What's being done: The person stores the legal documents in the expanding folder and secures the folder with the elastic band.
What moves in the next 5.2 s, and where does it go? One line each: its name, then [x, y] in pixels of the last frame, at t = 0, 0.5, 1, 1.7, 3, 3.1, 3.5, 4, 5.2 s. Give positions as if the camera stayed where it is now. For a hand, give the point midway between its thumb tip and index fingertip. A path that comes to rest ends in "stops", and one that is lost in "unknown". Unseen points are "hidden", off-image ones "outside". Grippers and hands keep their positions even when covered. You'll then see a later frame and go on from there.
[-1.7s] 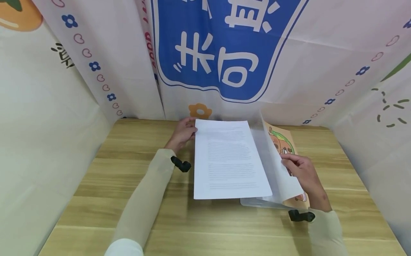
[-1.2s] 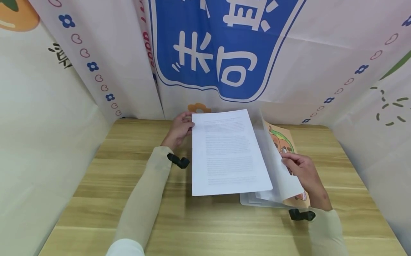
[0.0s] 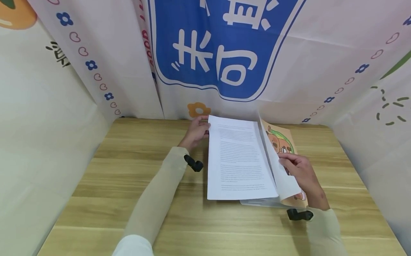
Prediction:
white printed document: [239, 158] [240, 157] [240, 156] [245, 157] [250, 158] [251, 158] [251, 156] [253, 158] [261, 161]
left hand: [204, 121] [206, 122] [208, 122] [213, 126] [218, 146] [219, 146] [218, 144] [224, 145] [241, 150]

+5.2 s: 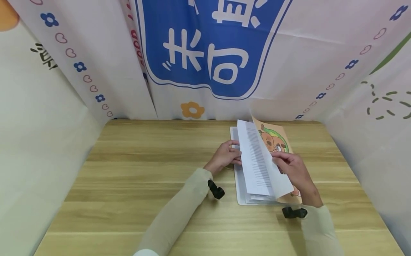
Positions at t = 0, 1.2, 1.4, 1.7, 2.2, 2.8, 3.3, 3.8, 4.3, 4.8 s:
orange capybara expanding folder: [274, 161] [273, 162] [273, 163] [270, 164] [270, 165] [268, 164] stops
left hand: [235, 149] [239, 154] [236, 156] [228, 159] [214, 159] [214, 160] [219, 163] [222, 165] [235, 160] [241, 160]
right hand: [265, 156] [256, 161] [252, 163] [244, 168] [239, 171] [249, 166] [256, 164] unknown

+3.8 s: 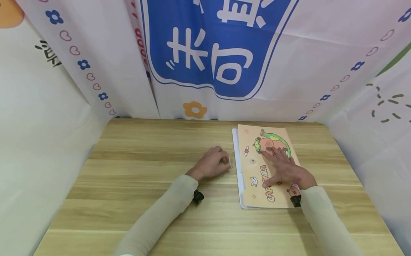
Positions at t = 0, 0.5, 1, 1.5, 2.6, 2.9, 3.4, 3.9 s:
left hand: [224, 165] [238, 161] [243, 161] [244, 162] [249, 159] [248, 160] stops

